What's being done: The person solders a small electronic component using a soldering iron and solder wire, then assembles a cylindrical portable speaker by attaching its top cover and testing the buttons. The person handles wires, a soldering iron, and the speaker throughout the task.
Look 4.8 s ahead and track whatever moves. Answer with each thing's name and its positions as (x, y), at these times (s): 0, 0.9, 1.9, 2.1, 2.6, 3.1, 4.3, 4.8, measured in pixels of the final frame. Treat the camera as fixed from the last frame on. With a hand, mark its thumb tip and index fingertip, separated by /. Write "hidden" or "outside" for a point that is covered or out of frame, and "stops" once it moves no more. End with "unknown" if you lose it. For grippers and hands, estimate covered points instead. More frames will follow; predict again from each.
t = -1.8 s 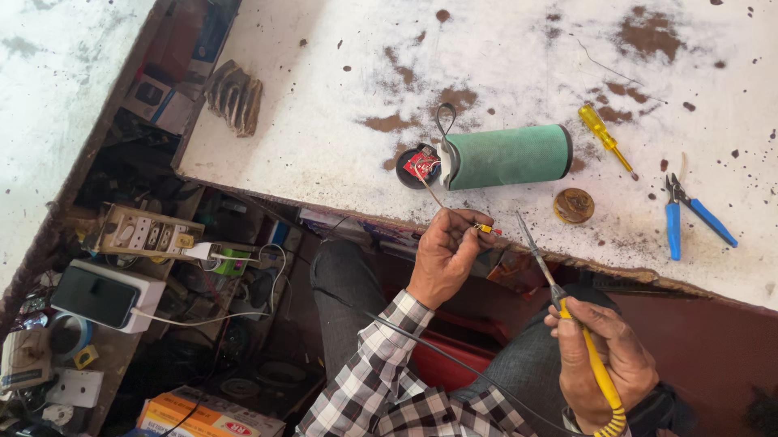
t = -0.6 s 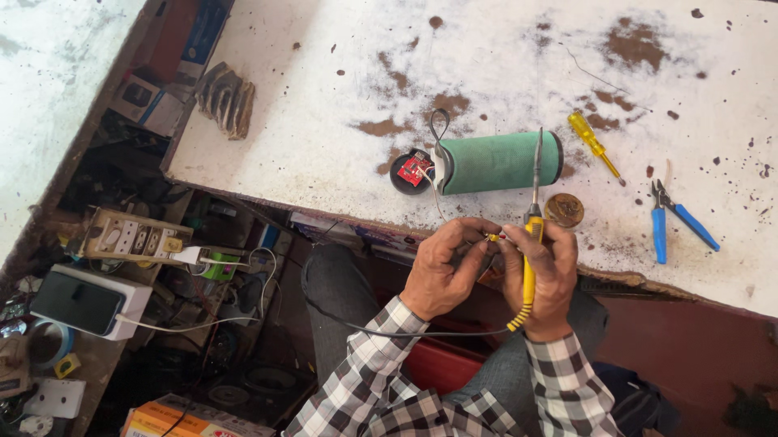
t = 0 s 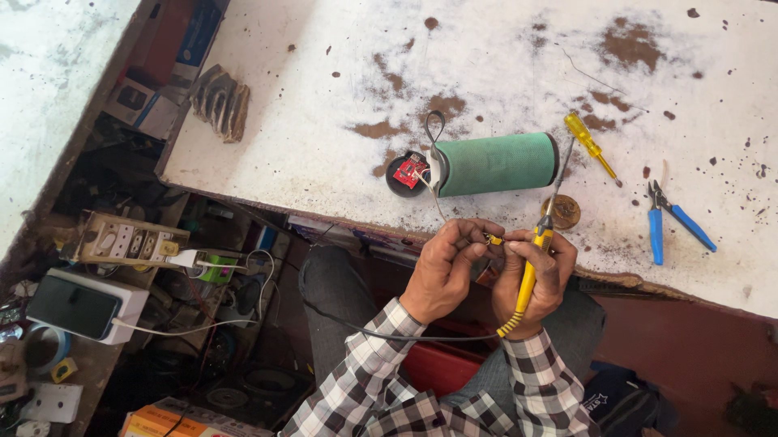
yellow soldering iron: (540, 238) (551, 248) (545, 248) (545, 244) (562, 251) hidden (616, 287) (590, 334)
left hand: (481, 245)/(484, 240) (483, 245)/(486, 235) (490, 243)/(495, 234) (491, 246)/(498, 236) (489, 244)/(486, 239) (480, 240)/(475, 238) (474, 237)/(468, 234) (480, 240)/(476, 238)
right hand: (509, 243)/(517, 243) (515, 248)/(524, 256) (511, 248)/(522, 254) (511, 245)/(521, 253) (531, 250)/(536, 250) outside/(753, 330) (608, 284)/(612, 268) (597, 328)/(593, 321)

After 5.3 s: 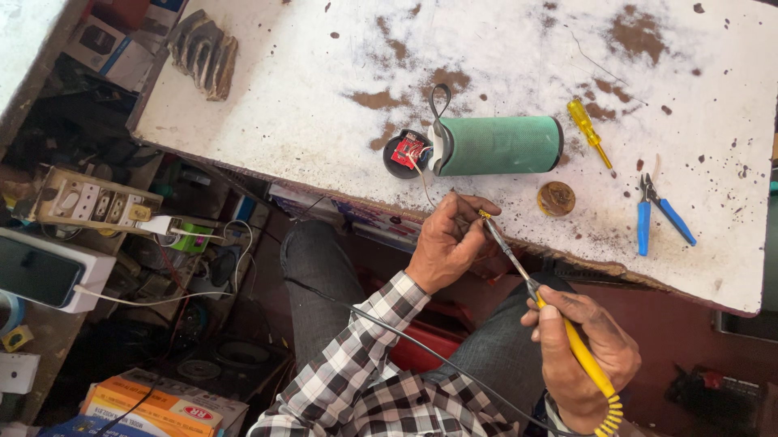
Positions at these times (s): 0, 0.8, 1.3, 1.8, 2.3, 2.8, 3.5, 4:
yellow soldering iron: (550, 313) (547, 312) (561, 309) (267, 196) (182, 108) (205, 110) stops
small yellow connector on white wire: (485, 215) (482, 217) (477, 218) (479, 254) (482, 231) (507, 260) (551, 257) (535, 256)
left hand: (479, 226)/(472, 224) (481, 225)/(473, 223) (474, 216)/(470, 215) (506, 239)/(501, 235) (485, 225)/(480, 222) (481, 252)/(472, 229) (483, 239)/(495, 229) (486, 245)/(496, 229)
right hand: (547, 303)/(544, 290) (545, 303)/(543, 287) (564, 301)/(564, 283) (256, 196)/(256, 177) (269, 151)/(270, 137) (507, 246)/(501, 230) (512, 241)/(515, 228) (509, 247)/(508, 234)

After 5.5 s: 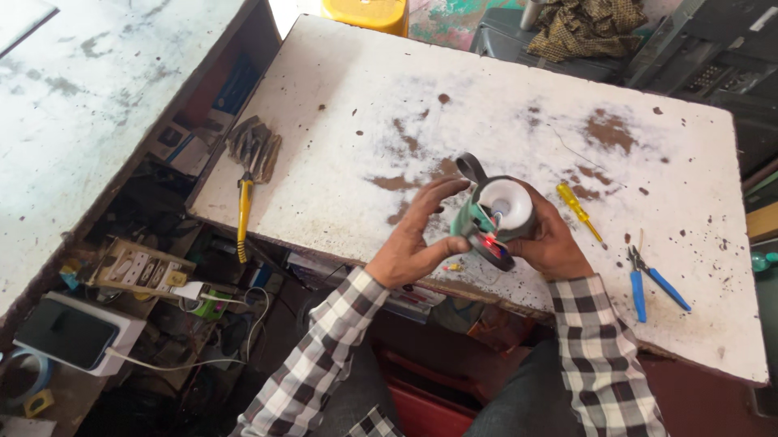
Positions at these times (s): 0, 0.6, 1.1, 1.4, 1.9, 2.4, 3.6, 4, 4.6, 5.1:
green cylindrical speaker: (490, 215) (488, 207) (479, 220) (488, 219) (483, 219) (489, 223) (538, 232) (539, 233) (541, 233) (527, 239)
black speaker cover with red circuit board: (492, 251) (471, 239) (531, 202) (509, 195) (507, 193) (505, 193) (515, 187) (514, 188) (523, 194) (520, 200)
small yellow connector on white wire: (455, 266) (455, 266) (455, 266) (546, 253) (536, 232) hidden hidden hidden (550, 301) (559, 281)
left hand: (471, 249)/(462, 183) (490, 241)/(468, 180) (500, 244)/(459, 182) (510, 245)/(489, 166) (507, 236)/(478, 167) (505, 237)/(486, 169) (501, 220)/(504, 164) (497, 214)/(505, 162) (507, 227)/(521, 177) (504, 232)/(510, 171)
right hand: (499, 248)/(500, 185) (491, 269)/(514, 231) (551, 210)/(556, 177) (523, 183)/(504, 164) (504, 220)/(499, 176) (513, 219)/(500, 183) (538, 220)/(534, 212) (526, 240)/(534, 217) (504, 262)/(507, 247) (521, 221)/(522, 189)

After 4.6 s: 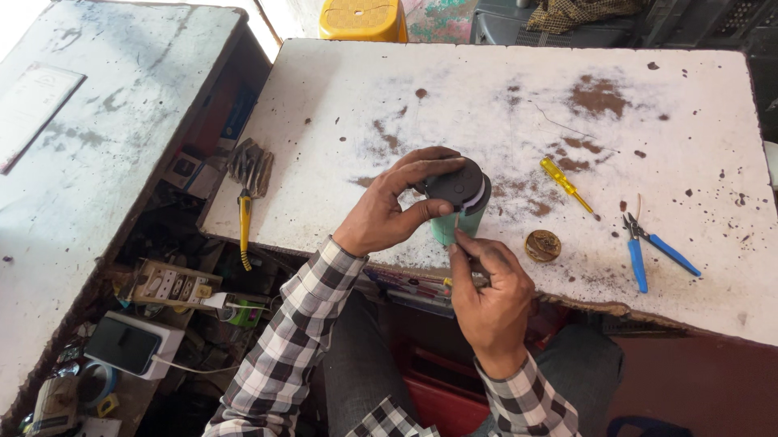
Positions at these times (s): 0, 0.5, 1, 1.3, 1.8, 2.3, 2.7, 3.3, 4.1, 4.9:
green cylindrical speaker: (459, 216) (454, 223) (450, 222) (446, 223) (439, 225) (447, 207) (464, 185) stops
black speaker cover with red circuit board: (453, 181) (454, 186) (453, 187) (454, 187) (447, 187) (451, 167) (471, 139) stops
small yellow connector on white wire: (449, 280) (440, 255) (426, 247) (439, 253) (437, 252) (438, 252) (450, 244) (465, 233) stops
left hand: (451, 214)/(460, 164) (452, 220)/(454, 159) (442, 219)/(451, 159) (437, 202)/(450, 162) (434, 211)/(445, 162) (458, 226)/(431, 142) (479, 192)/(445, 123) (492, 197)/(450, 119) stops
right hand: (457, 250)/(460, 235) (464, 207)/(466, 176) (468, 207)/(468, 183) (469, 206)/(465, 192) (456, 208)/(462, 189) (459, 192)/(442, 170) (487, 145)/(468, 130) (489, 160)/(474, 138) (492, 166)/(477, 142) (488, 170)/(473, 142)

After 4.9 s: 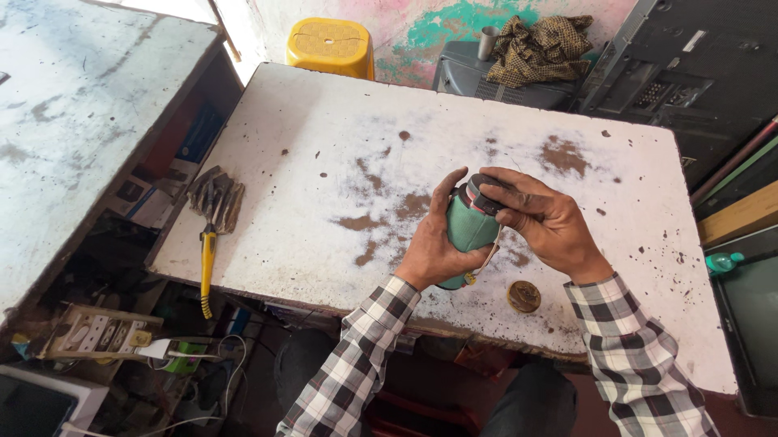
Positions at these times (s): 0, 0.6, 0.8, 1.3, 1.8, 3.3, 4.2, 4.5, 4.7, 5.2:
green cylindrical speaker: (470, 231) (498, 231) (509, 234) (486, 234) (457, 251) (474, 270) (434, 270) (430, 267) stops
black speaker cover with red circuit board: (489, 192) (514, 201) (524, 207) (500, 203) (464, 224) (475, 241) (383, 259) (376, 257) stops
left hand: (490, 248)/(458, 168) (514, 256)/(479, 174) (522, 260)/(492, 176) (505, 256)/(469, 176) (486, 263)/(446, 200) (479, 283)/(471, 237) (406, 295)/(400, 240) (401, 294)/(388, 238) (394, 293)/(377, 233) (400, 290)/(381, 231)
right hand: (500, 222)/(485, 194) (533, 226)/(514, 193) (541, 233)/(525, 210) (515, 233)/(495, 201) (479, 256)/(451, 220) (488, 289)/(492, 280) (401, 311)/(404, 298) (386, 309)/(393, 295) (379, 310)/(387, 294) (389, 297)/(397, 290)

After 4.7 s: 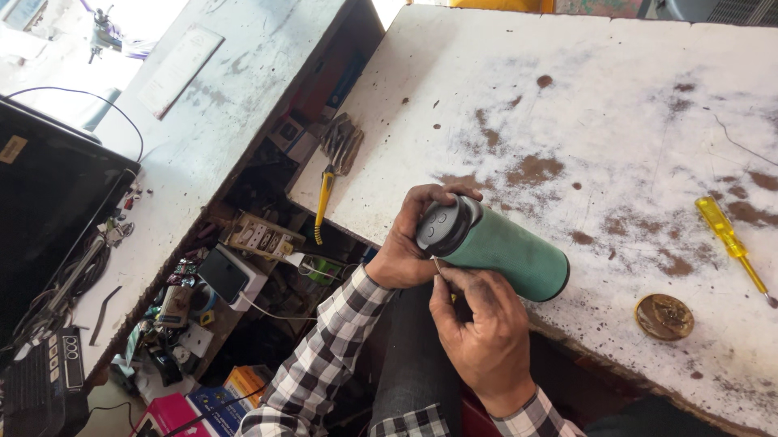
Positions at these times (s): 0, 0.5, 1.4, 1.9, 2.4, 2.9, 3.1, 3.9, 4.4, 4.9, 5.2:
green cylindrical speaker: (506, 250) (510, 248) (538, 246) (543, 247) (542, 245) (544, 251) (547, 259) (541, 290) stops
black speaker cover with red circuit board: (442, 226) (447, 224) (531, 185) (552, 172) (552, 171) (562, 181) (561, 193) (553, 250) stops
small yellow connector on white wire: hidden hidden (544, 289) (549, 284) (549, 284) (598, 315) (624, 332) (588, 337) (588, 337) (526, 328) (592, 330)
left hand: (463, 271)/(450, 202) (471, 269)/(454, 200) (529, 258)/(535, 160) (544, 198)/(558, 146) (534, 197)/(561, 147) (540, 212)/(572, 154) (537, 226)/(576, 169) (539, 295)/(571, 219) (543, 295)/(577, 224) stops
right hand: (436, 283)/(446, 269) (448, 273)/(460, 268) (559, 231)/(559, 225) (579, 220)/(575, 217) (581, 222)/(576, 217) (579, 229)/(589, 218) (589, 233)/(601, 226) (606, 294)/(618, 261) (556, 329)/(594, 262) (582, 314)/(572, 300) (616, 287)/(617, 283)

